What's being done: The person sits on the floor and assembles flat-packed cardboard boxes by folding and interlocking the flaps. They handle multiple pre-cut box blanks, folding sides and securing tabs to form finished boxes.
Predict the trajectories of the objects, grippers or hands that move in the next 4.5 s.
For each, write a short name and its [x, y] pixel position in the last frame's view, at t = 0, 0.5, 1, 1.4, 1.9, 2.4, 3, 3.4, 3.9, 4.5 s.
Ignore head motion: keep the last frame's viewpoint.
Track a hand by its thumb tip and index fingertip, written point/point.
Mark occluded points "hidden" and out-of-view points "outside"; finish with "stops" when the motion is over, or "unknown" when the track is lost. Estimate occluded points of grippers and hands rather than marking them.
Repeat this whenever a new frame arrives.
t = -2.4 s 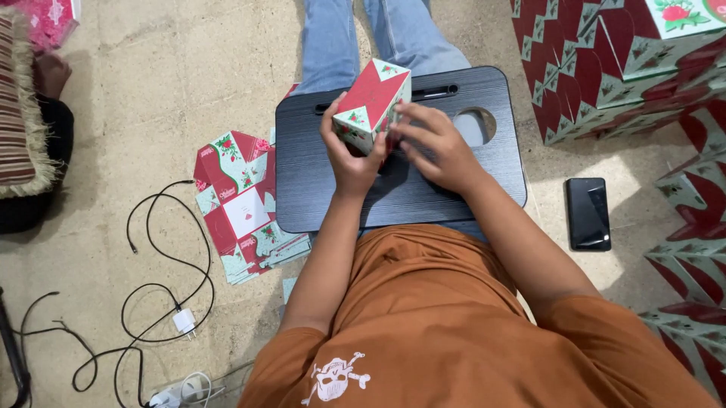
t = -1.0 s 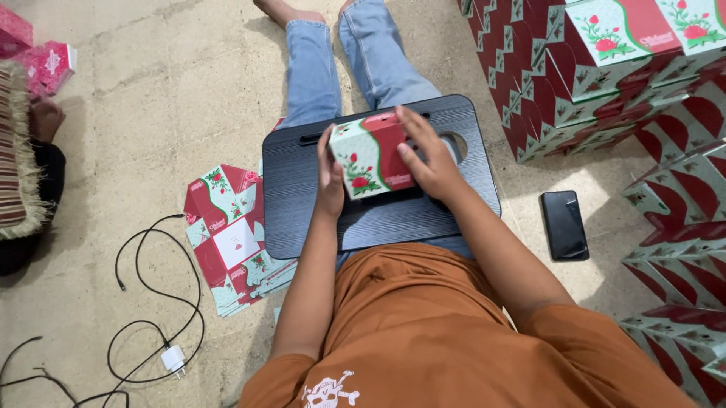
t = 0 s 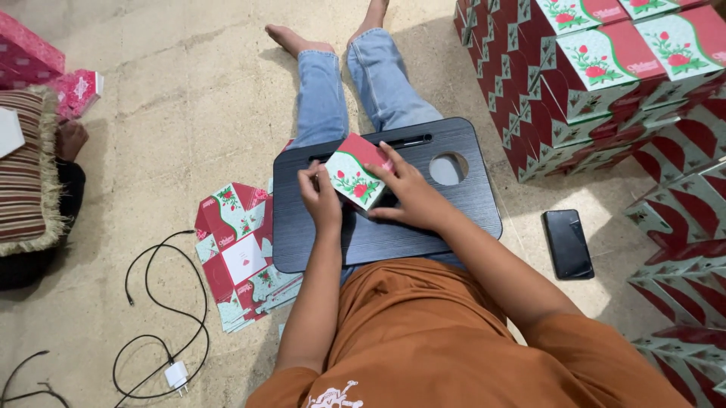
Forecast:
assembled red and mint floral box: [360, 171] [373, 169] [410, 55] outside outside outside hidden hidden hidden hidden
left hand: [322, 166]/[321, 174] [333, 170]/[335, 170] [338, 167]/[337, 163] [357, 156]/[358, 153] [361, 153]/[362, 152] [361, 157]/[362, 156] [389, 175]/[393, 165] [347, 174]/[330, 153] [262, 260]/[216, 283] [226, 283]/[202, 291]
right hand: [372, 217]/[366, 166] [389, 215]/[385, 147] [425, 122]/[430, 40] outside outside outside [440, 5]/outside [379, 148]/[385, 125] [367, 162]/[366, 146] [367, 162]/[367, 150]

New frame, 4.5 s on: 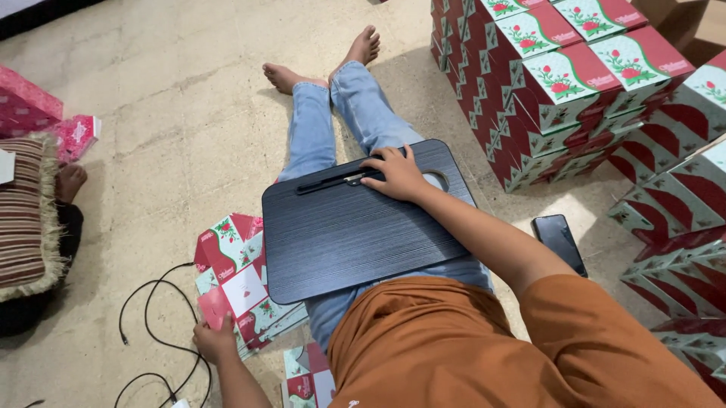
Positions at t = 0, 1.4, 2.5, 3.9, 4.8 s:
red and mint floral box blank: [240, 288] [360, 141] [350, 187] [353, 210] [348, 201]
left hand: [229, 311]/[205, 322] [282, 177]/[273, 183] [346, 178]/[344, 170] [351, 188]/[344, 183] [344, 184]/[342, 189]
right hand: [361, 180]/[361, 169] [374, 171]/[369, 160] [365, 166]/[359, 161] [356, 178]/[366, 189] [357, 182]/[367, 191]

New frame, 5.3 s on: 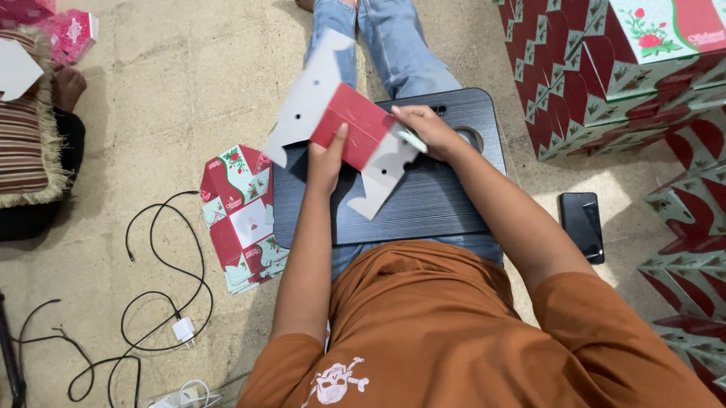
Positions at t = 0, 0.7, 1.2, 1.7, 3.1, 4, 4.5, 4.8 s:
red and mint floral box blank: [347, 130] [344, 120] [335, 127] [331, 134] [334, 134] [342, 120] [349, 123] [357, 127]
left hand: [345, 124]/[336, 115] [366, 134]/[354, 122] [337, 128]/[331, 117] [354, 138]/[349, 131] [386, 138]/[389, 152] [318, 124]/[327, 117] [351, 142]/[355, 139] [350, 135]/[343, 124]
right hand: [391, 111]/[388, 124] [390, 109]/[394, 124] [385, 114]/[389, 128] [386, 105]/[383, 97] [384, 117]/[387, 118] [394, 103]/[402, 104] [401, 100]/[405, 90] [405, 86]/[417, 92]

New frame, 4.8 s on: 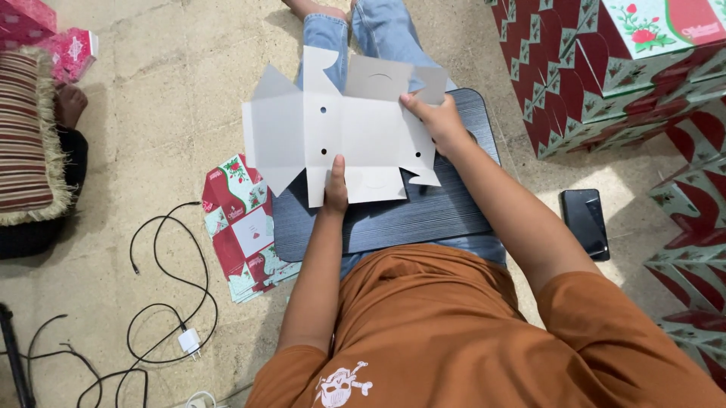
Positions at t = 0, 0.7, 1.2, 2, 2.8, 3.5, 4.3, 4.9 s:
red and mint floral box blank: [354, 134] [339, 128] [356, 124] [360, 163] [363, 173] [370, 169] [362, 156] [359, 154]
left hand: [347, 142]/[340, 131] [315, 133]/[319, 140] [322, 138]/[334, 128] [404, 198]/[428, 190] [427, 166]/[395, 138] [388, 127]/[359, 92] [368, 99]/[353, 90] [349, 106]/[328, 78]
right hand: [399, 91]/[412, 97] [429, 67]/[398, 71] [410, 86]/[401, 92] [412, 97]/[390, 90] [392, 101]/[395, 111] [392, 108]/[397, 104] [388, 107]/[389, 114] [392, 120]/[397, 127]

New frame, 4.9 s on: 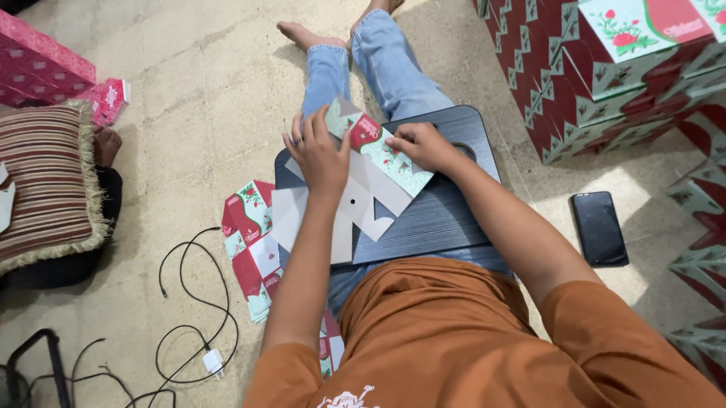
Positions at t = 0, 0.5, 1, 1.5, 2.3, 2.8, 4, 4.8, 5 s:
red and mint floral box blank: [361, 176] [370, 192] [371, 196] [374, 148] [362, 133] [376, 148] [374, 110] [383, 132] [372, 132]
left hand: [347, 132]/[325, 108] [356, 153]/[331, 131] [349, 151]/[346, 129] [363, 140]/[364, 116] [310, 102]/[317, 110] [341, 117]/[346, 128] [231, 112]/[241, 89] [364, 148]/[367, 140] [351, 141]/[351, 130]
right hand: [390, 141]/[396, 147] [388, 155]/[390, 154] [375, 174]/[377, 115] [421, 89]/[420, 100] [429, 99]/[384, 110] [400, 108]/[397, 128] [402, 114]/[405, 121] [403, 116]/[402, 129] [414, 96]/[386, 112]

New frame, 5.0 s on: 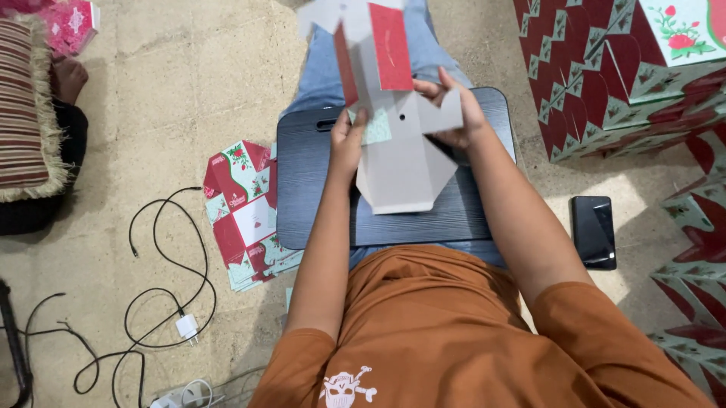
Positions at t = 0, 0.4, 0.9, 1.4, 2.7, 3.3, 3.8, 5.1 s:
red and mint floral box blank: [388, 102] [377, 102] [382, 107] [379, 114] [358, 101] [382, 126] [368, 132] [353, 141]
left hand: [363, 110]/[363, 97] [366, 114]/[356, 96] [367, 124]/[372, 143] [354, 124]/[362, 136] [355, 138]/[350, 105] [359, 126]/[366, 151] [366, 149]/[375, 179] [420, 174]/[407, 187]
right hand: [441, 68]/[407, 82] [396, 113]/[398, 122] [405, 105]/[409, 119] [408, 109]/[405, 117] [401, 116]/[395, 104] [409, 93]/[404, 107] [395, 112]/[403, 129] [396, 114]/[396, 117]

